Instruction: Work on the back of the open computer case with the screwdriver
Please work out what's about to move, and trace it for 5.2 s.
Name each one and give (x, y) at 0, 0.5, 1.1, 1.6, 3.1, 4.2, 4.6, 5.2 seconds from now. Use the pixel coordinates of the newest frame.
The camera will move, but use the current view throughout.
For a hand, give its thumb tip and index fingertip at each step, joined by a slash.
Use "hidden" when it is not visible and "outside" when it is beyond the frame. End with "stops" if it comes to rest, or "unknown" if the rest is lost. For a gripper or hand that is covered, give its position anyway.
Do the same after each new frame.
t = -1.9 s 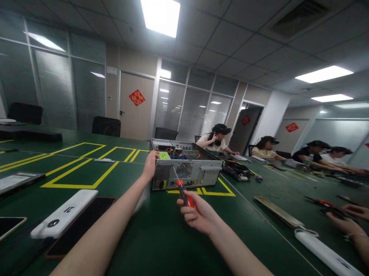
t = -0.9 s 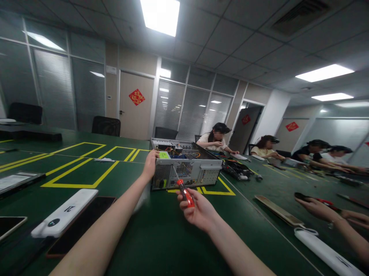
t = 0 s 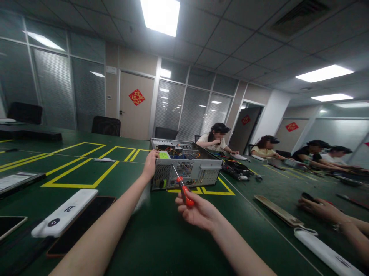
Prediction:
red and black screwdriver: (182, 186) (174, 193) (179, 189) (176, 189) (186, 178) (188, 180) (186, 183) (187, 184)
right hand: (183, 191)/(180, 195) (179, 205)/(173, 198) (179, 200)/(176, 197) (180, 201)/(174, 189) (191, 193)/(185, 187) (193, 185)/(193, 186) (190, 193)/(187, 185) (191, 194)/(190, 187)

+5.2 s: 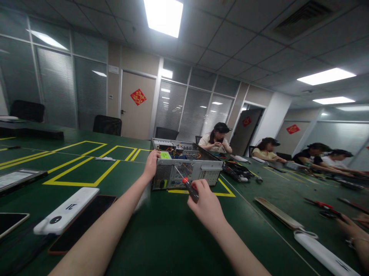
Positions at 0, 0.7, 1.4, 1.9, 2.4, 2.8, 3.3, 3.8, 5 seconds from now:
red and black screwdriver: (187, 184) (190, 181) (190, 180) (191, 180) (186, 189) (191, 177) (193, 176) (193, 177) (182, 187)
right hand: (192, 194)/(190, 187) (194, 189)/(193, 188) (196, 184)/(195, 182) (197, 185)/(194, 183) (200, 177)/(198, 184) (204, 177)/(201, 176) (206, 179)/(199, 177) (202, 183)/(197, 179) (185, 184)/(186, 199)

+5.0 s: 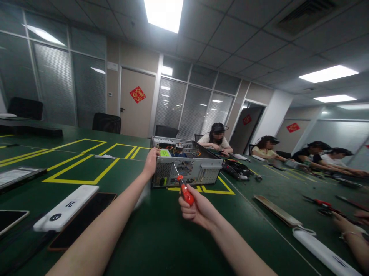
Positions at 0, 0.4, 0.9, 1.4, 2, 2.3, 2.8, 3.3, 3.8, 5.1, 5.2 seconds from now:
right hand: (185, 182)/(186, 197) (190, 183)/(184, 187) (185, 186)/(184, 190) (183, 194)/(177, 191) (186, 187)/(179, 191) (188, 193)/(180, 191) (185, 188)/(183, 193) (185, 195)/(177, 191) (186, 193)/(177, 192) (186, 189)/(181, 190) (187, 187)/(183, 191)

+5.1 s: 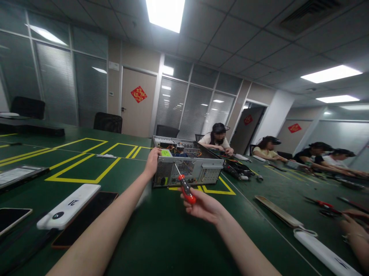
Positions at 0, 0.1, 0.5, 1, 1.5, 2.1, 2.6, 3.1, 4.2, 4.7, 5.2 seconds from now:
red and black screwdriver: (183, 183) (186, 183) (184, 185) (180, 185) (186, 180) (185, 177) (193, 175) (193, 177) (190, 178) (190, 178) (186, 182)
right hand: (187, 189)/(182, 190) (188, 187)/(184, 191) (187, 189)/(183, 190) (184, 196)/(177, 190) (187, 187)/(189, 181) (190, 193)/(182, 187) (197, 184)/(202, 176) (201, 180)/(204, 187) (193, 184)/(194, 180) (192, 184)/(195, 184) (190, 181)/(187, 189)

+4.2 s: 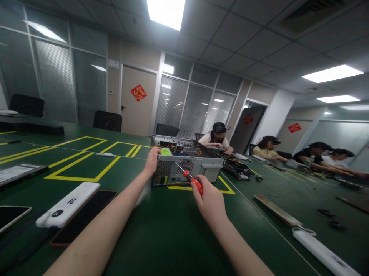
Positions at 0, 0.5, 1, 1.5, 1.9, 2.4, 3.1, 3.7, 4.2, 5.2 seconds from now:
red and black screwdriver: (190, 177) (190, 177) (186, 181) (185, 184) (185, 184) (183, 185) (185, 183) (184, 183) (182, 184) (186, 183)
right hand: (193, 183)/(194, 179) (192, 183)/(195, 183) (190, 180)/(187, 188) (188, 184)/(188, 191) (189, 187)/(184, 186) (187, 187)/(179, 188) (189, 183)/(183, 186) (188, 183)/(180, 187) (188, 184)/(179, 186) (189, 184)/(185, 186)

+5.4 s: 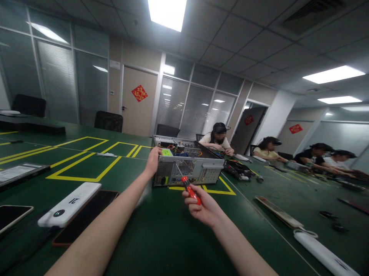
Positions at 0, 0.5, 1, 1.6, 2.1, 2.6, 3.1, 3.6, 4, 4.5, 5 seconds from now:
red and black screwdriver: (187, 184) (185, 184) (182, 185) (186, 183) (179, 186) (186, 183) (180, 185) (185, 183) (180, 186) (192, 176) (189, 174)
right hand: (189, 185)/(188, 190) (189, 184)/(184, 187) (190, 192)/(181, 187) (188, 187)/(184, 187) (188, 198)/(179, 185) (190, 188)/(183, 187) (188, 196)/(179, 186) (188, 189)/(183, 189) (188, 197)/(180, 189) (194, 183)/(193, 177) (195, 188)/(190, 179)

